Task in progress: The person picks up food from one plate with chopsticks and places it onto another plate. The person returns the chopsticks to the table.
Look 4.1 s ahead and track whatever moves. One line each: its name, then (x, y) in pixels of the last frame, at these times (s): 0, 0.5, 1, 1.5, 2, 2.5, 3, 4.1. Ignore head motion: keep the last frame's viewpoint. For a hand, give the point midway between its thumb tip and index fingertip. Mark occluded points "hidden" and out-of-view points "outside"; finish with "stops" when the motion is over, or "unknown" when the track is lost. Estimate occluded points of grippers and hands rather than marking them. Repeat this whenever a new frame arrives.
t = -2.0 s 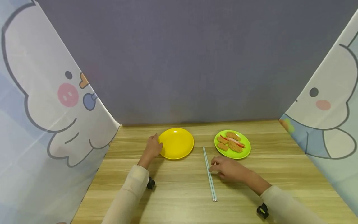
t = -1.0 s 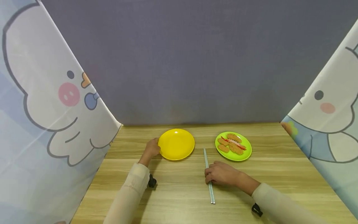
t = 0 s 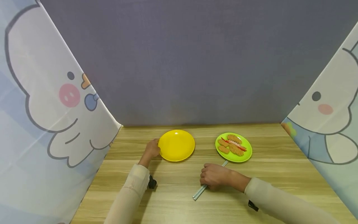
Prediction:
pair of pale blue chopsticks: (211, 180) (204, 167) (206, 159) (209, 160) (214, 160) (216, 161) (216, 163) (217, 159)
right hand: (208, 188) (203, 172) (207, 160) (211, 161) (215, 159) (215, 159) (216, 166) (214, 165)

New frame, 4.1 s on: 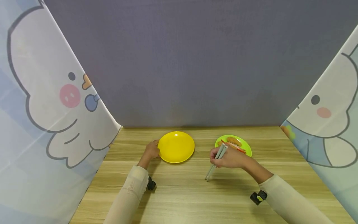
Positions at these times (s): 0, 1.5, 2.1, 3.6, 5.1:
pair of pale blue chopsticks: (216, 161) (243, 140) (243, 139) (243, 138) (206, 140)
small fried nugget: (224, 152) (224, 152) (224, 152) (222, 148) (187, 146)
right hand: (214, 166) (244, 135) (245, 135) (243, 134) (205, 136)

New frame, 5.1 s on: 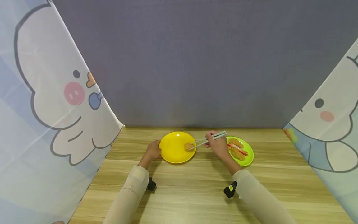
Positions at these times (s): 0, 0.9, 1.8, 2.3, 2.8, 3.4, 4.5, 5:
pair of pale blue chopsticks: (208, 141) (206, 142) (229, 137) (244, 137) (247, 140) (246, 140) (246, 138) (237, 137)
small fried nugget: (225, 146) (225, 146) (225, 146) (225, 146) (225, 146) (224, 146) (223, 144) (213, 142)
right hand: (207, 137) (205, 138) (229, 133) (244, 134) (249, 136) (248, 136) (248, 134) (239, 132)

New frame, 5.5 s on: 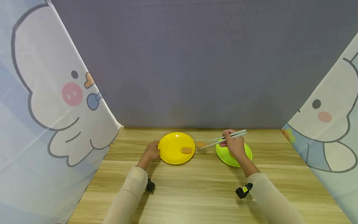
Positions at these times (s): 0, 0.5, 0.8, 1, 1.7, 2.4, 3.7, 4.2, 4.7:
pair of pale blue chopsticks: (223, 139) (211, 142) (206, 144) (203, 145) (201, 148) (203, 146) (233, 144) (244, 146) (254, 145)
small fried nugget: (201, 144) (189, 150) (185, 151) (182, 153) (181, 156) stops
right hand: (225, 135) (212, 139) (206, 140) (203, 141) (201, 144) (203, 142) (233, 141) (245, 142) (256, 141)

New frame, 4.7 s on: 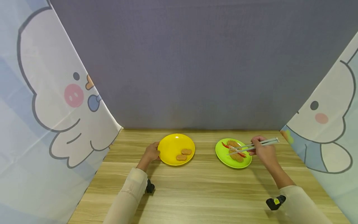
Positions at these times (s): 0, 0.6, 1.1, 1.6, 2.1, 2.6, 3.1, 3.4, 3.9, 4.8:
pair of pale blue chopsticks: (253, 146) (258, 147) (258, 149) (257, 147) (256, 145) (246, 141) (234, 138) (228, 137) (217, 137) (204, 138)
fried chicken wing: (236, 157) (236, 157) (236, 157) (235, 155) (233, 153) (223, 148) (212, 144) (207, 142) (197, 141) (187, 143)
right hand: (255, 142) (260, 142) (260, 144) (259, 143) (258, 141) (247, 136) (236, 133) (229, 131) (218, 131) (204, 133)

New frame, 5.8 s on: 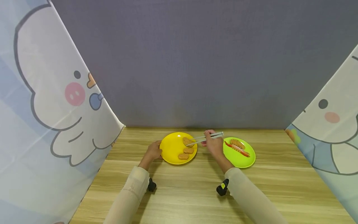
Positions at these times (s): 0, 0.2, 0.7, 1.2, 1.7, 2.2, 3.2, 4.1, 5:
pair of pale blue chopsticks: (205, 139) (207, 139) (215, 138) (227, 138) (242, 141) (254, 143) (262, 147) stops
right hand: (205, 134) (207, 133) (216, 133) (228, 133) (244, 136) (255, 139) (265, 143) stops

